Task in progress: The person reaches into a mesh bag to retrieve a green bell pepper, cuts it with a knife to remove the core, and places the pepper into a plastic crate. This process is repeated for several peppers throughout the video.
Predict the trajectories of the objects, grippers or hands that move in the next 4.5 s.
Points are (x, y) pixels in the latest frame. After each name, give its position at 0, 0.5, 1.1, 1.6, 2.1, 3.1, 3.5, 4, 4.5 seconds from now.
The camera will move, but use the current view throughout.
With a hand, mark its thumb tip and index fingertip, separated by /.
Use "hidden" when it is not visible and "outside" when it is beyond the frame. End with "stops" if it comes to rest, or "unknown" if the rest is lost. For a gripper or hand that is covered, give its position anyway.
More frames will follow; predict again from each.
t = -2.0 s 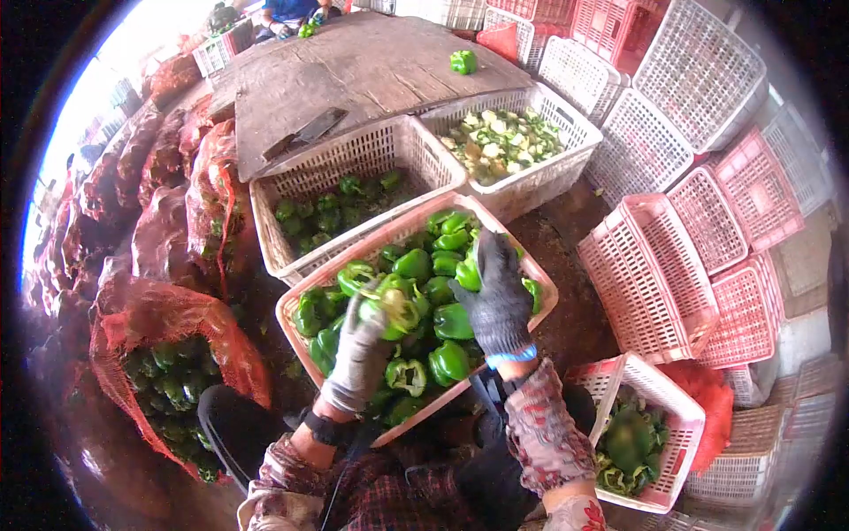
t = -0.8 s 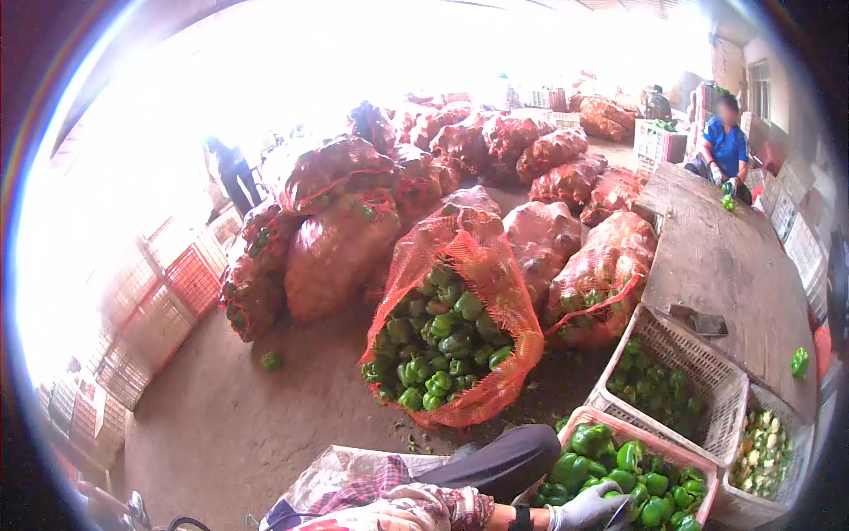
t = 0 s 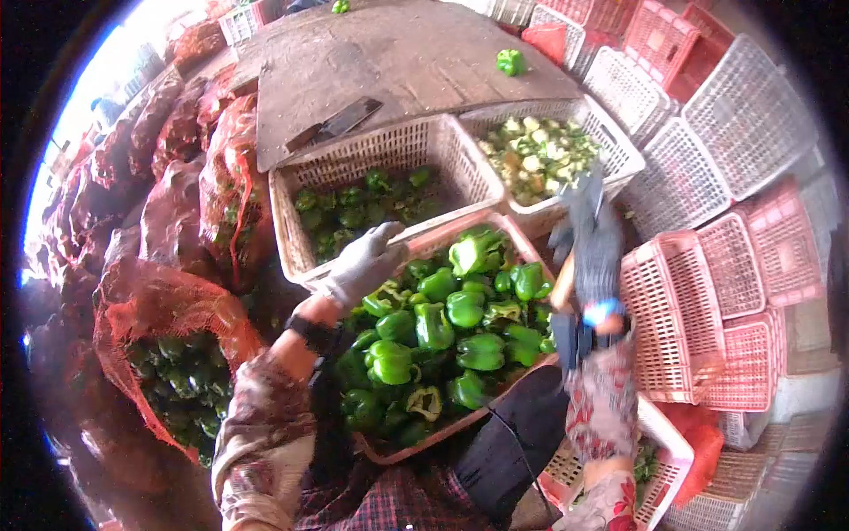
curved knife with wooden handle: (581, 232) (478, 340) (429, 382) (459, 400) (449, 392) (442, 351) (449, 386) (463, 395) (479, 361)
green bell pepper: (390, 361) (398, 337) (405, 366) (381, 353) (423, 415) (413, 359) (425, 396) (435, 412) (429, 371)
left hand: (410, 261)/(404, 235) (409, 363)/(393, 315) (407, 377)/(394, 343) (366, 363)/(366, 325) (433, 442)/(424, 396) (423, 387)/(394, 332) (432, 402)/(427, 368) (437, 402)/(446, 395) (424, 341)/(439, 335)
right hand: (569, 202)/(570, 191) (468, 359)/(463, 349) (421, 406)/(430, 394) (425, 422)/(444, 391) (416, 446)/(438, 393) (430, 362)/(446, 328) (417, 409)/(437, 385) (426, 424)/(443, 399) (462, 374)/(458, 362)

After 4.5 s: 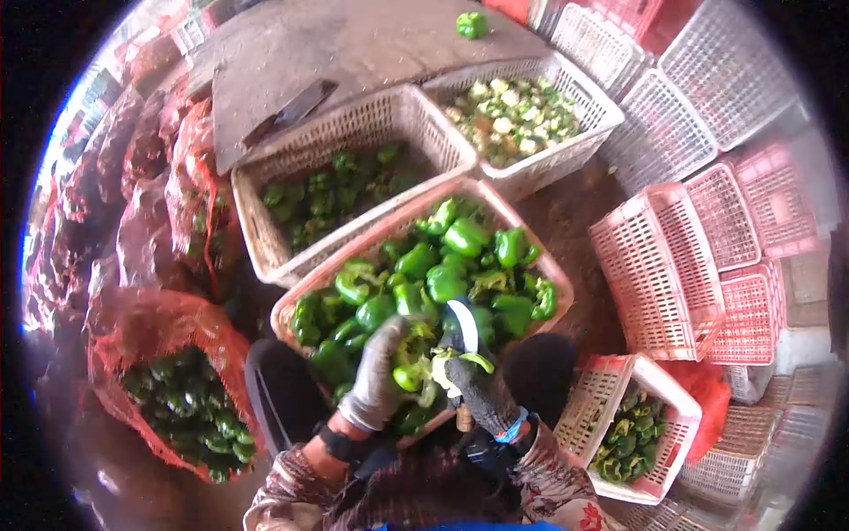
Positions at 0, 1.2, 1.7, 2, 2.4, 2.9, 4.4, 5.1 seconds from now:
curved knife with wooden handle: (466, 342) (421, 395) (412, 394) (406, 404) (436, 375) (444, 394) (436, 381) (603, 152)
green bell pepper: (414, 358) (408, 255) stops
green bell pepper: hidden (372, 377) (394, 367) (384, 375) (412, 383) (435, 420) (417, 381) (416, 385)
left hand: (403, 327)/(420, 319) (370, 402)/(347, 355) (382, 385)/(371, 339) (364, 387)/(353, 346) (398, 400)/(383, 350) (432, 444)/(430, 403) (426, 382)/(431, 369) (352, 307)/(358, 285)
right hand: (449, 359)/(444, 345) (400, 408)/(405, 380) (411, 417)/(414, 410) (405, 426)/(410, 417) (402, 419)/(421, 364) (429, 451)/(424, 396) (415, 413)/(427, 377) (578, 149)/(570, 138)

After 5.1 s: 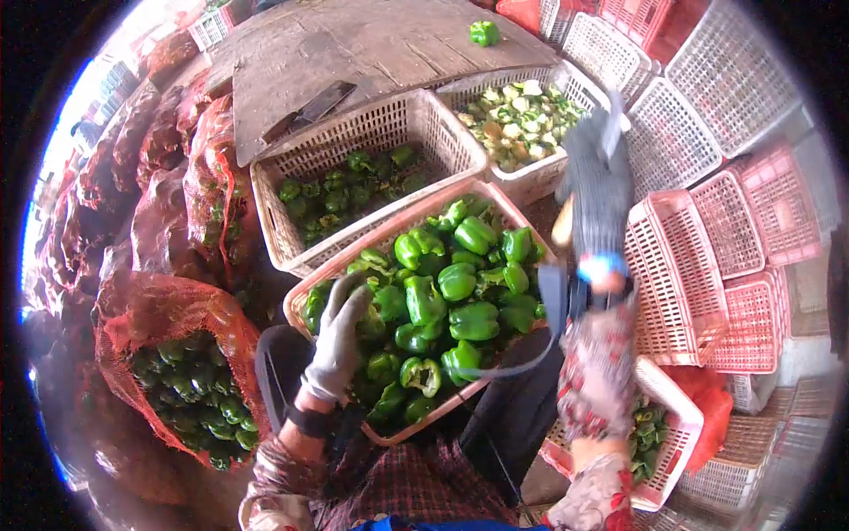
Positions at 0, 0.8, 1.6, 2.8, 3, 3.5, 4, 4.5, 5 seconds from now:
curved knife with wooden handle: (600, 153) (559, 272) (425, 274) (417, 332) (402, 339) (289, 511) (396, 500) (427, 446) (428, 434)
green bell pepper: hidden hidden hidden (211, 421) (203, 423) (250, 520) (287, 466) (406, 465) (414, 458)
left hand: (363, 291)/(369, 272) (460, 245)/(449, 200) (399, 301)/(391, 269) (216, 416)/(208, 425) (201, 423)/(202, 417) outside/(234, 490) (267, 491)/(289, 438) (419, 492)/(394, 434) (405, 465)/(411, 443)
right hand: (576, 149)/(570, 139) (537, 267)/(538, 260) (415, 277)/(416, 250) (402, 333)/(408, 327) (380, 350)/(392, 335) outside/(297, 518) (398, 512)/(390, 494) (399, 489)/(425, 434) (421, 471)/(417, 424)

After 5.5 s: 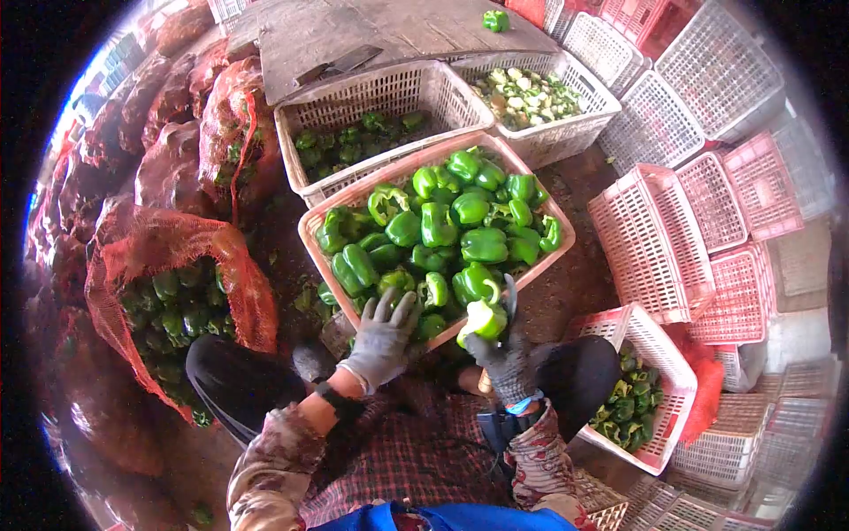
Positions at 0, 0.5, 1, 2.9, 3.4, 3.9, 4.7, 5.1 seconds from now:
curved knife with wooden handle: (509, 308) (446, 325) hidden (384, 277) (392, 282) (388, 274) (423, 344) (450, 351)
green bell pepper: (483, 323) (440, 337) (425, 334) hidden hidden hidden hidden hidden
green bell pepper: hidden hidden hidden hidden hidden (283, 308) (400, 326) (363, 315)
left hand: (422, 337)/(418, 293) (438, 344)/(438, 317) (405, 346)/(405, 318) (357, 113)/(354, 117) (374, 355)/(366, 331) (286, 327)/(275, 288) (402, 352)/(363, 293) (342, 326)/(336, 284)
right hand: (465, 336)/(481, 307) (437, 357)/(451, 310) (415, 353)/(429, 308) (370, 286)/(377, 295) (375, 292)/(376, 297) (371, 287)/(367, 282) (422, 370)/(424, 359) (427, 373)/(435, 341)

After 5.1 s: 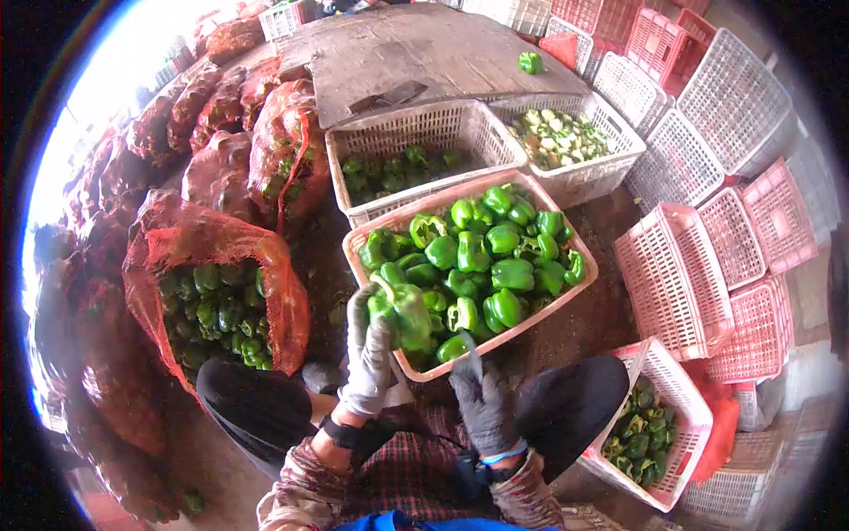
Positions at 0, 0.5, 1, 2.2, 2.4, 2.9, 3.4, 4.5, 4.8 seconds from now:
curved knife with wooden handle: (474, 358) (460, 360) (481, 326) (450, 344) (471, 340) (541, 331) (592, 140) (439, 280) (454, 274)
green bell pepper: (401, 315) (439, 381) (459, 343) (438, 367) (428, 363) hidden hidden hidden hidden
green bell pepper: hidden hidden hidden hidden hidden hidden hidden (195, 277) (213, 297)
left hand: (383, 319)/(379, 287) (446, 396)/(444, 364) (358, 316)/(393, 312) (425, 347)/(439, 342) (409, 332)/(441, 333) (445, 350)/(447, 317) (454, 334)/(469, 300) (217, 271)/(189, 270) (203, 291)/(208, 292)
right hand: (451, 377)/(462, 349) (436, 405)/(444, 350) (441, 355)/(457, 317) (431, 361)/(439, 332) (463, 343)/(454, 322) (535, 323)/(532, 309) (575, 192)/(573, 183) (429, 285)/(433, 290) (431, 281)/(434, 275)

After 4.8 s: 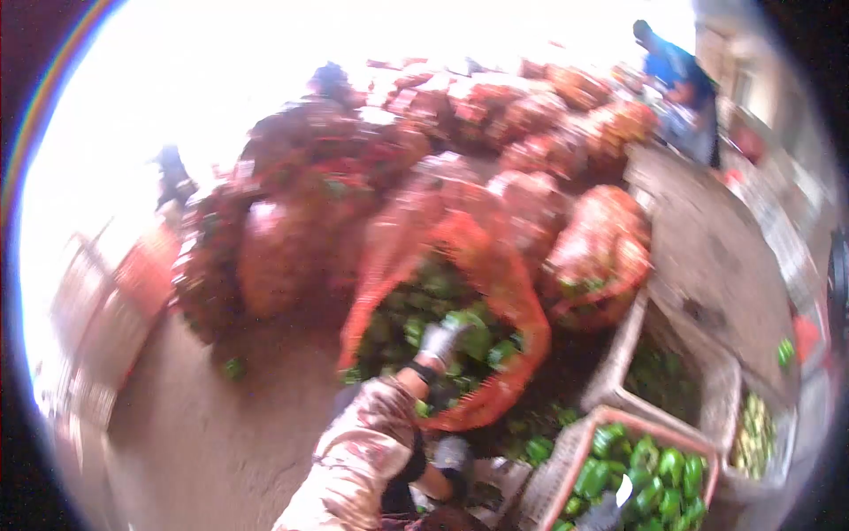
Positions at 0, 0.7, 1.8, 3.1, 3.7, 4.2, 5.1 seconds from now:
curved knife with wooden handle: (622, 494) outside hidden outside (641, 528) outside outside
green bell pepper: (467, 332) (567, 526) outside (642, 529) (635, 528) (724, 498) hidden
left hand: (467, 320)/(464, 320) outside/(578, 488) outside outside/(655, 509) outside/(642, 505) (725, 502)/(738, 470) (710, 474)/(725, 461)
right hand: (607, 485)/(610, 480) outside outside/(555, 526) outside/(634, 525) outside/(641, 524) outside outside

